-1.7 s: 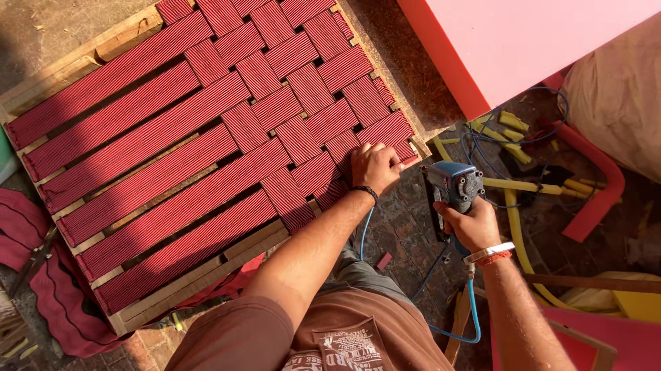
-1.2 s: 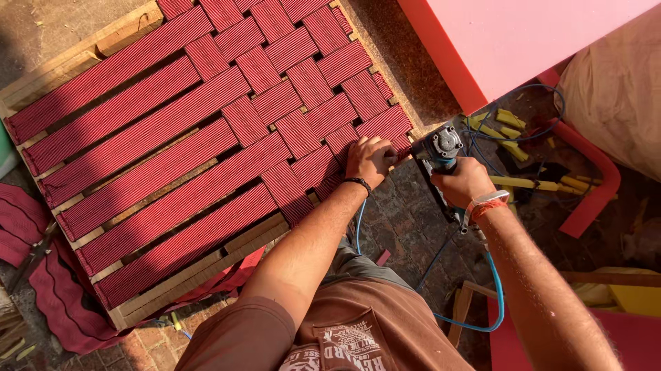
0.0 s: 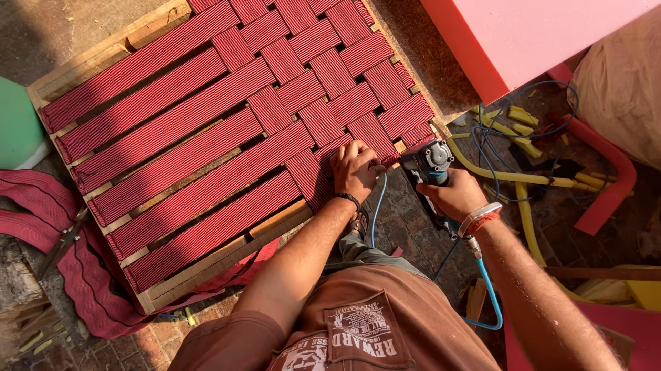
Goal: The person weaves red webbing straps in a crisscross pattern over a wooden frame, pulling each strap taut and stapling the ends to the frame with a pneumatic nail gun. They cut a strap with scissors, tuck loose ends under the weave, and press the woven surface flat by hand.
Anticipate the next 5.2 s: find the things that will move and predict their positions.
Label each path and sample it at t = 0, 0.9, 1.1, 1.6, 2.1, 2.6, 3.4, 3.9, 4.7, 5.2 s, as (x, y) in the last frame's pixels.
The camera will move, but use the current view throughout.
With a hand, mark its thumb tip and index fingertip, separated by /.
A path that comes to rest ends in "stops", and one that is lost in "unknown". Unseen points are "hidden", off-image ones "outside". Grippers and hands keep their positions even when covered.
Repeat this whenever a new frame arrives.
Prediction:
blue pneumatic nail gun: (436, 173) (406, 180) (406, 194) (389, 192) (376, 191) (366, 222) (337, 225) (321, 231) (316, 66) (300, 94)
left hand: (383, 166)/(375, 167) (349, 200)/(340, 179) (360, 189)/(352, 186) (360, 184)/(351, 185) (328, 200)/(330, 192) (343, 203)/(332, 202) (280, 192)/(286, 185) (280, 191)/(287, 188) (251, 206)/(256, 194) (144, 225)/(146, 215)
right hand: (421, 188)/(434, 195) (407, 190)/(421, 199) (406, 203)/(422, 217) (391, 199)/(403, 207) (387, 201)/(401, 209) (373, 221)/(388, 236) (354, 228)/(369, 236) (348, 231)/(360, 234) (353, 85)/(340, 58) (264, 130)/(256, 120)

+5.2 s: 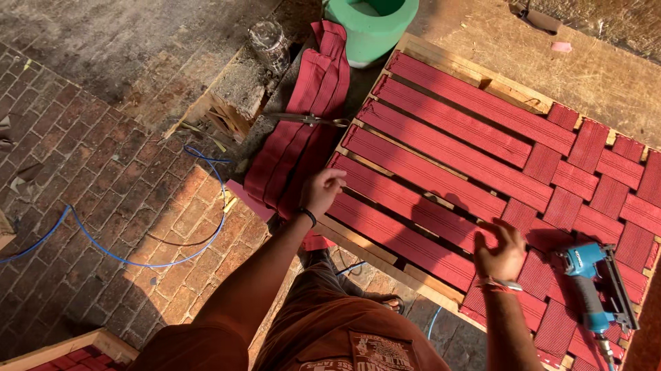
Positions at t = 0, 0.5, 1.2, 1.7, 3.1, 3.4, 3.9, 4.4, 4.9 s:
red webbing strap: (271, 160) (287, 157) (258, 155) (230, 235) (507, 306) (460, 335) (437, 354) (442, 344) (442, 319)
metal scissors: (310, 120) (316, 131) (321, 131) (319, 134) (315, 143) stops
left hand: (337, 181)/(343, 176) (289, 169)/(274, 152) (248, 179)/(262, 173) (209, 232)/(224, 226) (418, 295)/(422, 282) (430, 290)/(444, 271) (418, 303)/(438, 290) (415, 302)/(437, 280) (453, 271)/(440, 271)
right hand: (478, 236)/(483, 227) (339, 147)/(334, 131) (344, 140)/(340, 131) (338, 132)/(337, 120) (495, 313)/(528, 302) (455, 353)/(466, 331) (453, 365)/(452, 368) (451, 350)/(447, 340) (443, 338)/(462, 336)

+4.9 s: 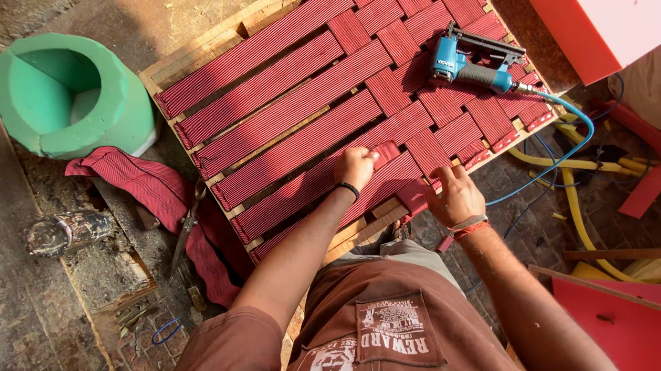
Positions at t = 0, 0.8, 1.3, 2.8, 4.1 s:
red webbing strap: (408, 191) (390, 195) (365, 156) (317, 89) (328, 95)
left hand: (378, 151)/(373, 162) (326, 125)/(336, 119) (325, 122)/(326, 122) outside (275, 8)/(271, 5)
right hand: (426, 196)/(432, 179) (335, 160)/(350, 142) (358, 145)/(353, 137) (322, 81)/(320, 75) (290, 3)/outside

